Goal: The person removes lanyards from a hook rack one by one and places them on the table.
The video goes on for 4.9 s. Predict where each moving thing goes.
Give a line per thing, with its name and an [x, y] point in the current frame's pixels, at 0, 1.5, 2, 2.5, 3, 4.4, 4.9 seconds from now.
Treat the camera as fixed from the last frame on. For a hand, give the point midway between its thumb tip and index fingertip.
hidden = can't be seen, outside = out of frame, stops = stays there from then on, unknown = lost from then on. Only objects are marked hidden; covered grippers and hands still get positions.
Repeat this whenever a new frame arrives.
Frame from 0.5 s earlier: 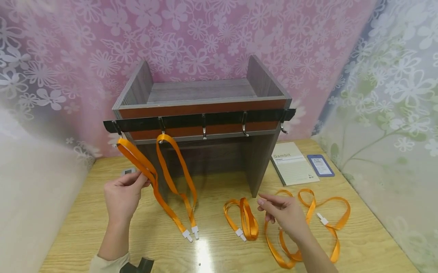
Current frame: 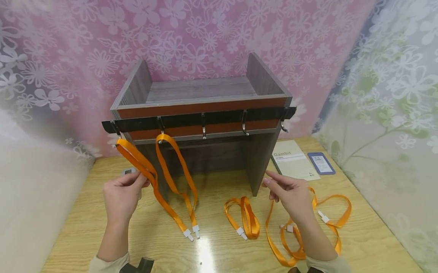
orange lanyard with white clip: [187, 177] [187, 177] [187, 177] [187, 177] [183, 169] [171, 154] [175, 173]
left hand: [153, 172] [151, 179] [159, 170] [173, 168] [188, 164] [178, 158] [184, 180]
right hand: [270, 176] [270, 156] stops

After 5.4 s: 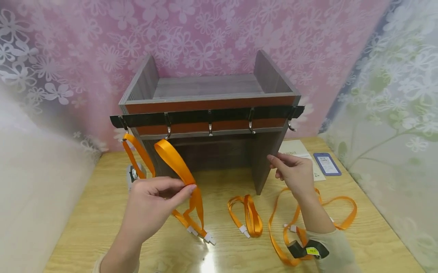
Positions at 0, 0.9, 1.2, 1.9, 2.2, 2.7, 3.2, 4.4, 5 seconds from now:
orange lanyard with white clip: [190, 182] [199, 194] [199, 199] [200, 212] [200, 217] [198, 222] [196, 226] [200, 225] [200, 225]
left hand: [198, 191] [208, 204] [208, 205] [210, 220] [210, 227] [211, 234] [208, 239] [192, 214] [168, 201]

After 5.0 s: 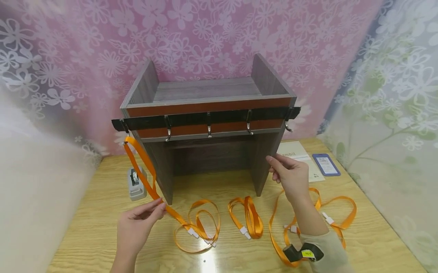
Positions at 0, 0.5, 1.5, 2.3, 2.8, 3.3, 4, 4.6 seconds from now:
orange lanyard with white clip: [153, 179] [153, 179] [153, 179] [151, 173] [150, 174] [147, 171] [114, 167] [100, 178]
left hand: [169, 203] [151, 196] [155, 178] [160, 176] [160, 178] [158, 175] [125, 174] [110, 185]

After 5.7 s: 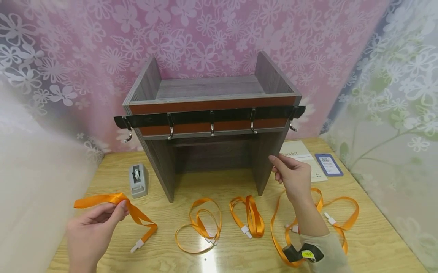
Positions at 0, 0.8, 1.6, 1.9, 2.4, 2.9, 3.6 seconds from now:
orange lanyard with white clip: [121, 199] [136, 212] [141, 222] [144, 224] [149, 229] [147, 231] [153, 235]
left hand: [130, 204] [144, 219] [149, 227] [153, 230] [157, 233] [153, 236] [146, 238]

